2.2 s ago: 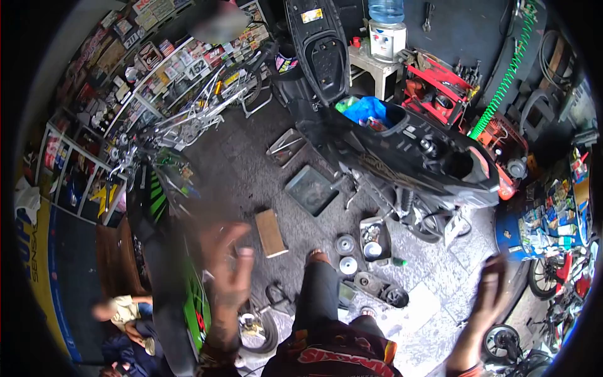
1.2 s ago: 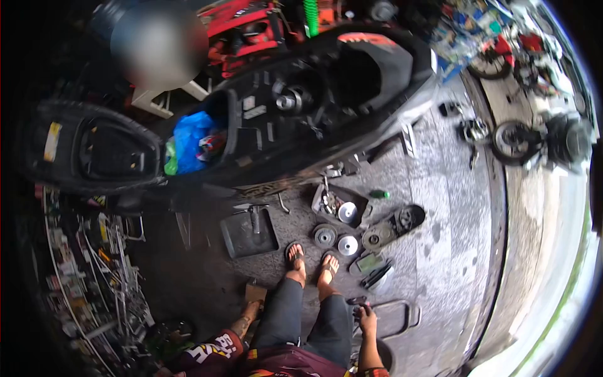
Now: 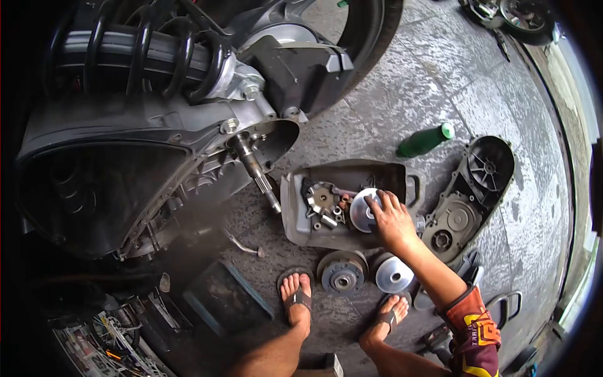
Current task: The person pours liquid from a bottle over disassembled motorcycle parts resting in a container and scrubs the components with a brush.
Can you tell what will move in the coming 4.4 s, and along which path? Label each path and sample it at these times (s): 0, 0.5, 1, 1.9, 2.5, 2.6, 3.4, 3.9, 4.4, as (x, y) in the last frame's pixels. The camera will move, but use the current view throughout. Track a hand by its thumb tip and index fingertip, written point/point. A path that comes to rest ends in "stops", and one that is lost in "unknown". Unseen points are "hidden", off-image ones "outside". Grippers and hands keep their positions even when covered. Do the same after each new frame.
green plastic bottle: (423, 141) (423, 141) (423, 141) (423, 141) (423, 141) (423, 141) (421, 137) (432, 205) (396, 240)
finned metal pulley disc: (368, 210) (369, 218) (383, 284) (346, 329) (280, 230) (286, 226) (325, 211) (371, 223) (371, 223)
left hand: (306, 280)/(296, 274) (306, 276)/(297, 271) (304, 274)/(298, 267) (311, 298)/(371, 297) (263, 223)/(284, 198) (271, 219)/(291, 192) (327, 196)/(340, 192) (350, 204)/(352, 196) (400, 247)/(398, 214)
right hand: (378, 219)/(369, 197) (372, 214)/(367, 186) (405, 298)/(404, 290) (367, 332)/(360, 336) (448, 172)/(461, 148) (452, 167)/(463, 144) (411, 156)/(417, 119) (453, 226)/(449, 186) (397, 254)/(398, 216)

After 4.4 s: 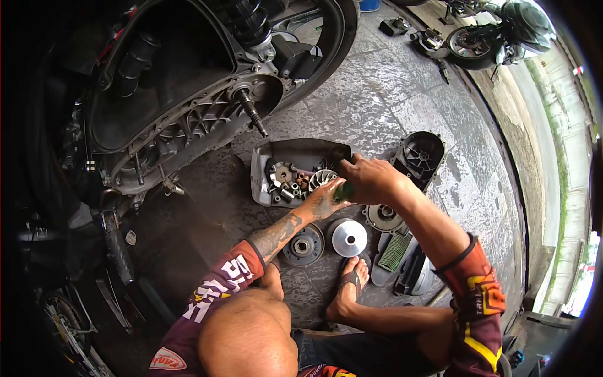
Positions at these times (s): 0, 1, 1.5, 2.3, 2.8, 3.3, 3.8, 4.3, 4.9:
green plastic bottle: (347, 191) (390, 176) (394, 165) (372, 160) (364, 157) (333, 148) (345, 146) (365, 140) (358, 149)
silver variator pulley: (349, 238) (359, 232) (304, 172) (305, 162) (301, 158) (294, 154) (292, 160) (292, 165) (291, 170)
left hand: (351, 205)/(347, 178) (359, 252)/(371, 221) (280, 152)/(307, 151) (297, 156)/(290, 151) (289, 174)/(281, 153) (278, 173)/(275, 162) (289, 167)/(281, 163) (290, 165)/(287, 157) (317, 188)/(319, 173)
right hand: (350, 190)/(347, 163) (376, 180)/(391, 168) (385, 166)/(397, 152) (349, 170)/(371, 149) (343, 166)/(364, 147) (313, 162)/(334, 138) (329, 160)/(347, 135) (353, 150)/(368, 130) (346, 161)/(363, 144)

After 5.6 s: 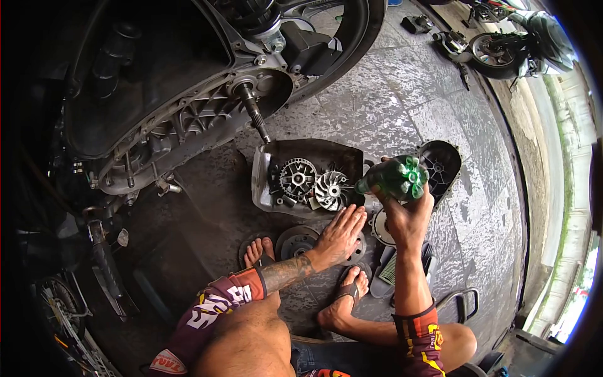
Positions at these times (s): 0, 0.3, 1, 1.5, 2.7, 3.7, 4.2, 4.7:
green plastic bottle: (394, 178) (390, 172) (379, 176) (374, 175) (345, 180) (345, 187) (344, 188) (347, 183)
finned metal pulley disc: (332, 190) (332, 190) (339, 194) (335, 193) (312, 198) stops
silver variator pulley: (298, 178) (298, 178) (298, 178) (298, 178) (296, 160) (301, 168) stops
left hand: (361, 243)/(367, 212) (353, 219)/(352, 201) (335, 212)/(346, 172) (334, 210)/(343, 172) (293, 152)/(288, 143) (286, 180)/(279, 166) (284, 192)/(278, 187) (289, 196)/(291, 189)
right hand: (373, 187)/(396, 166) (367, 180)/(391, 160) (360, 185)/(381, 166) (357, 186)/(375, 163) (321, 192)/(339, 165) (319, 194)/(341, 168) (320, 197)/(334, 174) (321, 193)/(342, 169)

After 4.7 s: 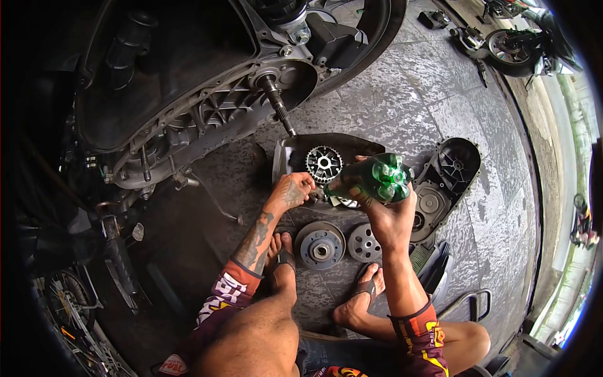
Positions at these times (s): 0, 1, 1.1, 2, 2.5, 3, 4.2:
green plastic bottle: (373, 179) (395, 175) (394, 174) (378, 186) (397, 169) (392, 171) (386, 175)
notched metal ramp plate: (316, 193) (323, 180) (324, 179) (323, 183) stops
left hand: (309, 190)/(312, 184) (323, 178)/(323, 167) (326, 180)/(326, 170) (318, 166)/(327, 171) (324, 173)/(324, 175) (324, 174)/(322, 176) (319, 166)/(325, 178)
right hand: (347, 189)/(368, 164) (371, 180)/(388, 156) (369, 180)/(387, 156) (351, 193)/(369, 168) (378, 174)/(395, 149) (376, 176)/(391, 156) (363, 179)/(380, 159)

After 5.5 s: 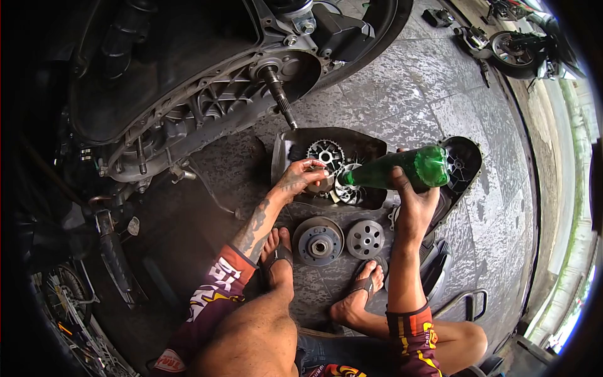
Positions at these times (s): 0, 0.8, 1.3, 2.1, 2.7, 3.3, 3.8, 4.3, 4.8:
green plastic bottle: (398, 170) (391, 174) (395, 171) (394, 205) (394, 214) (370, 216) (344, 228) (341, 234) (355, 216)
left hand: (327, 174)/(326, 168) (317, 165)/(316, 155) (323, 169)/(321, 164) (321, 181)/(323, 164) (349, 182)/(356, 185) (347, 184)/(349, 188) (346, 177)/(341, 175) (350, 187)/(342, 173) (365, 199)/(364, 167)
right hand: (395, 168)/(410, 154) (376, 180)/(392, 158) (373, 178)/(393, 154) (419, 208)/(414, 207) (409, 214)/(417, 213) (350, 219)/(394, 210) (314, 254)/(378, 231) (392, 264)/(423, 250) (400, 253)/(427, 243)

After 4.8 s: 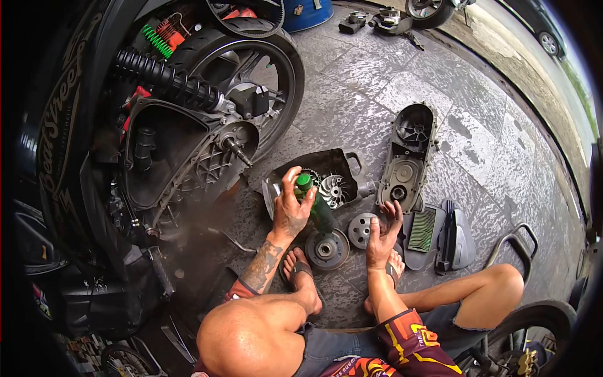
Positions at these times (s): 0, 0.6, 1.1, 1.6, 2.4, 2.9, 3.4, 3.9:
green plastic bottle: (314, 204) (309, 173) (368, 118) (368, 135) stops
left hand: (312, 188)/(298, 167) (315, 170)/(294, 138) (337, 217)/(338, 203) (315, 217)/(317, 208) (269, 231)/(270, 222) (258, 239)/(259, 232) (262, 238)/(263, 229) (258, 226)/(259, 217)
right hand: (374, 220)/(396, 202) (310, 191)/(317, 160) (360, 118)/(376, 112) (361, 136)/(378, 125) (324, 267)/(307, 238) (321, 267)/(308, 238) (323, 268)/(307, 241) (334, 213)/(334, 207)

